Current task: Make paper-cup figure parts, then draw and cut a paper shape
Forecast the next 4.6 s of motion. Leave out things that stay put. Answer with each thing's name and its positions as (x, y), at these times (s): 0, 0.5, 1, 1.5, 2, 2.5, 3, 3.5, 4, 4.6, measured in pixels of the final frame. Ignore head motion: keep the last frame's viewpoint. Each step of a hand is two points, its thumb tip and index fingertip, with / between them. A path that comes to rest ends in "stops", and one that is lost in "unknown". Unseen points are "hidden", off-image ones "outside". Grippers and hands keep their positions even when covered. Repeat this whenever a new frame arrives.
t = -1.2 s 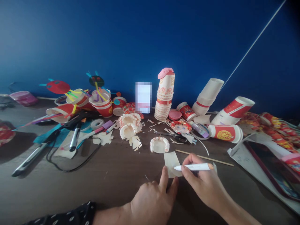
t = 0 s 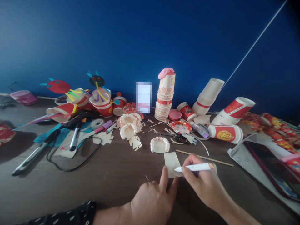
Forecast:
white marker with orange ends: (195, 167) (197, 168) (197, 165) (197, 166) (198, 167) (197, 169) (197, 166) (198, 166) (198, 166) (214, 162)
left hand: (169, 200)/(176, 178) (167, 198)/(177, 178) (167, 199)/(176, 179) (167, 199)/(176, 179) (167, 198)/(176, 179) (167, 198)/(177, 179) (167, 199)/(176, 179) (167, 198)/(176, 178) (167, 198)/(177, 179) (172, 202)/(177, 189)
right hand: (183, 166)/(187, 173) (185, 167)/(189, 175) (186, 163)/(189, 171) (186, 164)/(189, 172) (187, 165)/(190, 173) (188, 167)/(192, 175) (186, 164)/(190, 171) (188, 164)/(190, 172) (188, 166)/(191, 173) (199, 154)/(200, 160)

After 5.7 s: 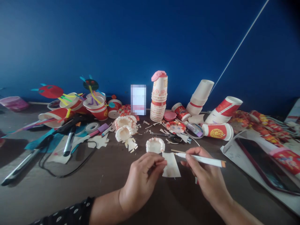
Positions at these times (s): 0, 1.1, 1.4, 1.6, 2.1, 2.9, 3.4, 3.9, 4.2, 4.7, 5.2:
white marker with orange ends: (200, 159) (191, 170) (190, 172) (188, 170) (187, 167) (141, 134) stops
black-handled scissors: (169, 137) (169, 137) (169, 137) (169, 137) (169, 137) (169, 137) (172, 139) (182, 133) (186, 133) (194, 133) (202, 144)
left hand: (163, 165)/(166, 166) (169, 166)/(168, 169) (172, 176)/(168, 176) (171, 177)/(167, 181) (169, 176)/(168, 177) (140, 136)/(139, 138) (142, 136)/(139, 138) (163, 165)/(162, 161) (161, 163)/(162, 159) (163, 157)/(165, 156) (163, 166)/(168, 157)
right hand: (187, 154)/(187, 156) (186, 164)/(184, 172) (183, 167)/(184, 176) (182, 164)/(183, 174) (179, 162)/(181, 172) (182, 146)/(175, 141) (181, 146)/(177, 148) (189, 141)/(187, 141) unknown

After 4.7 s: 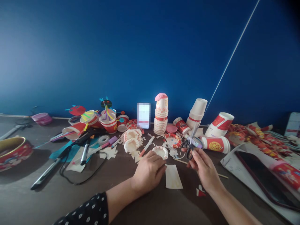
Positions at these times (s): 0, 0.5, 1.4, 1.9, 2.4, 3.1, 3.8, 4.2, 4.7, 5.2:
small white paper piece: (173, 177) (173, 177) (172, 179) (171, 180) (172, 181) (172, 180) (170, 178) (165, 161) (160, 155) (159, 153)
black-handled scissors: (190, 144) (198, 155) (195, 154) (197, 153) (187, 155) (184, 160) (182, 164) (182, 162) (181, 161) (178, 163)
left hand: (166, 166)/(168, 167) (166, 175)/(171, 168) (169, 182)/(172, 168) (166, 184)/(172, 172) (166, 184)/(172, 172) (165, 184)/(171, 173) (165, 180)/(169, 170) (163, 161)/(163, 162) (160, 155)/(158, 156) (159, 153)/(157, 154)
right hand: (192, 151)/(188, 152) (189, 157)/(190, 146) (191, 157)/(186, 162) (196, 156)/(196, 167) (191, 157)/(190, 172) (183, 168)/(185, 172) (182, 175)/(182, 178) (185, 163)/(178, 170) (181, 167)/(182, 172) (181, 170)/(180, 162)

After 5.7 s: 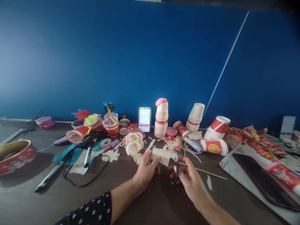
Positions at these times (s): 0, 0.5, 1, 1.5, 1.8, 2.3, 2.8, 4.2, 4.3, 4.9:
small white paper piece: (161, 157) (164, 159) (164, 158) (164, 154) (164, 153) (166, 151) stops
black-handled scissors: (178, 164) (179, 162) (181, 160) (180, 157) (180, 155) (183, 154) stops
left hand: (161, 155)/(159, 157) (165, 158)/(164, 159) (166, 159)/(164, 158) (169, 162)/(169, 165) (170, 160)/(171, 167) (174, 157)/(173, 163) (173, 158)/(174, 164) (174, 157)/(172, 167) stops
right hand: (175, 166)/(177, 160) (172, 167)/(178, 160) (173, 165)/(180, 159) (172, 160)/(178, 155) (171, 160)/(176, 154) (175, 158)/(180, 152) stops

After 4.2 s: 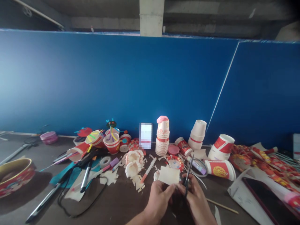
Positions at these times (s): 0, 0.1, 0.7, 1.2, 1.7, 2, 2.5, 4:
small white paper piece: (169, 176) (169, 176) (168, 175) (169, 175) (170, 176) (170, 175) (169, 175) (162, 167)
black-handled scissors: (187, 176) (188, 176) (187, 177) (188, 177) (189, 178) (189, 178) (187, 178) (178, 185)
left hand: (177, 182)/(175, 195) (177, 183)/(175, 195) (177, 181)/(177, 193) (178, 181)/(176, 194) (178, 183)/(177, 194) (177, 183)/(177, 192) (177, 183)/(177, 194) (169, 171)/(171, 181)
right hand: (180, 183)/(184, 176) (179, 183)/(184, 176) (180, 184)/(183, 176) (179, 183)/(183, 177) (180, 184)/(185, 178) (180, 184)/(185, 178) (179, 186)/(185, 180) (175, 191)/(173, 190)

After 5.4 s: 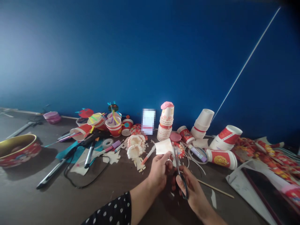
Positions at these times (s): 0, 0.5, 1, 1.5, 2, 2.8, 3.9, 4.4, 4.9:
left hand: (170, 151)/(172, 159) (172, 152)/(173, 162) (174, 153)/(173, 165) (175, 153)/(174, 166) (175, 153)/(174, 164) (175, 155)/(173, 165) (175, 155)/(173, 165) (172, 150)/(170, 161) (171, 153)/(168, 165)

